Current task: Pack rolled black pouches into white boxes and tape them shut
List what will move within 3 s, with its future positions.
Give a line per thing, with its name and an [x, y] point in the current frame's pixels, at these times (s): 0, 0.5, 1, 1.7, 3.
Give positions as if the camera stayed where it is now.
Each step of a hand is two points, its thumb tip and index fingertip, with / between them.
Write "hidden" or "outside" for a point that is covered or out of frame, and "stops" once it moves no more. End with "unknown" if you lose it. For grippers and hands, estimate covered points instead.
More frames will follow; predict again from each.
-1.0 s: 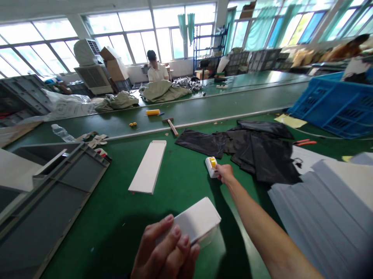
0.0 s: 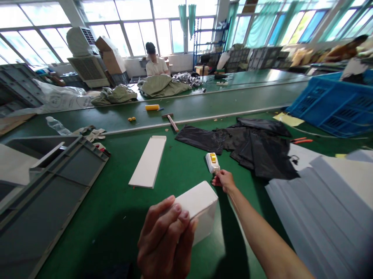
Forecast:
long white cardboard box: [198, 212] [190, 213] [194, 224] [192, 229] [198, 269]
left hand: [190, 219]/[193, 218] [179, 209]/[183, 208] [189, 227]/[194, 230] [194, 237]/[195, 230] [186, 204]/[184, 200]
right hand: [216, 170]/[215, 173] [210, 175]/[217, 177] [210, 224]/[215, 243] [196, 234]/[213, 238] [183, 215]/[185, 231]

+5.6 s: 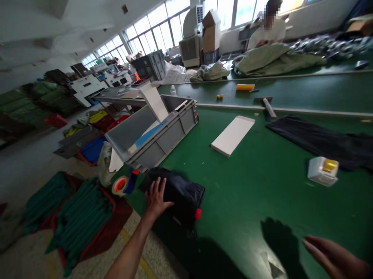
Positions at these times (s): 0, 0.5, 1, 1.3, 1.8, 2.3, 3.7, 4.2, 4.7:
filled black drawstring pouch: [174, 194] [181, 188] [237, 201] [236, 202] [247, 204] [247, 205] [248, 206] [249, 205] [253, 208]
left hand: [170, 199]/[165, 179] [189, 200]/[185, 180] [232, 201]/[222, 182] [208, 186]/[202, 187] [214, 193]/[210, 188] [212, 189]/[203, 177] [215, 188]/[205, 170] [235, 205]/[233, 187] [246, 210]/[245, 190]

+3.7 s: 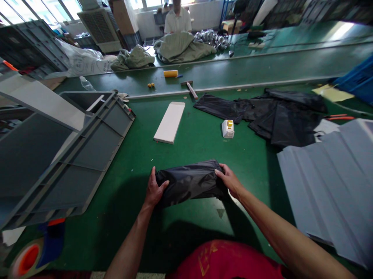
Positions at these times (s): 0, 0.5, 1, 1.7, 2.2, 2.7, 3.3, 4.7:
filled black drawstring pouch: [190, 183] [191, 182] [192, 183] [193, 193] [196, 193] [194, 191] [187, 200] [185, 184]
left hand: [167, 179]/[153, 167] [186, 184]/[181, 170] [193, 184]/[188, 168] [156, 212]/[151, 200] [182, 198]/[181, 183] [150, 192]/[140, 188] [156, 196]/[159, 202] [194, 204]/[193, 196]
right hand: [215, 169]/[214, 166] [217, 168]/[215, 172] [221, 177]/[227, 187] [225, 202]/[227, 205] [231, 200]/[240, 208] [211, 181]/[208, 169] [159, 168]/[163, 167] [220, 190]/[225, 194]

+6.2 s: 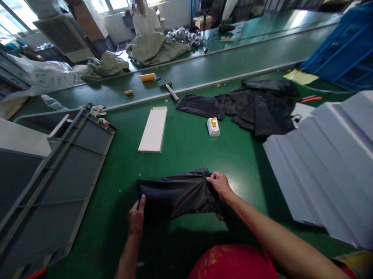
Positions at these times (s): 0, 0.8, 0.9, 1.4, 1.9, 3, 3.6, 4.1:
left hand: [142, 196]/[144, 199] [146, 183]/[143, 187] [146, 183]/[132, 184] [154, 191]/[151, 196] [176, 201]/[169, 187] [185, 213]/[185, 201] [162, 207]/[163, 203] unknown
right hand: [206, 177]/[211, 181] [203, 168]/[205, 172] [202, 169]/[208, 174] [209, 180]/[214, 184] [207, 182]/[214, 186] [205, 193]/[212, 196] [200, 178]/[206, 181] [166, 182]/[172, 174]

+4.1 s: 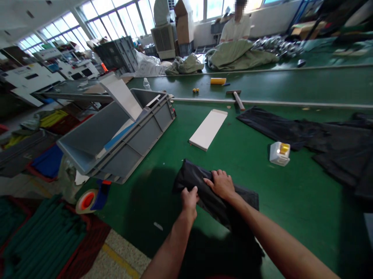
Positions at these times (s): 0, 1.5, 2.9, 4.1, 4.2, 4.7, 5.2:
long white cardboard box: [209, 129] [209, 129] [194, 181] [198, 181] [197, 182] [191, 185] [186, 176]
filled black drawstring pouch: [216, 199] [231, 206] [273, 213] [280, 223] [281, 224] [279, 225] [274, 226]
right hand: [205, 179]/[212, 176] [218, 206]/[223, 181] [256, 196]/[282, 188] [260, 216]/[272, 195] [260, 216]/[272, 196] [260, 216]/[269, 194] [259, 223]/[260, 202]

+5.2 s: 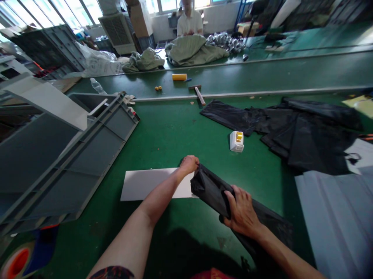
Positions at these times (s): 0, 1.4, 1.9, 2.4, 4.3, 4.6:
long white cardboard box: [156, 184] hidden [157, 180] [161, 187] [257, 223] [265, 228]
filled black drawstring pouch: [238, 212] [228, 201] [225, 198] [219, 205] [251, 187] [254, 189]
right hand: [227, 212]/[225, 192] [218, 216]/[204, 186] [210, 210]/[198, 183] [200, 218]/[190, 190] [309, 262]/outside [279, 214]/[265, 179]

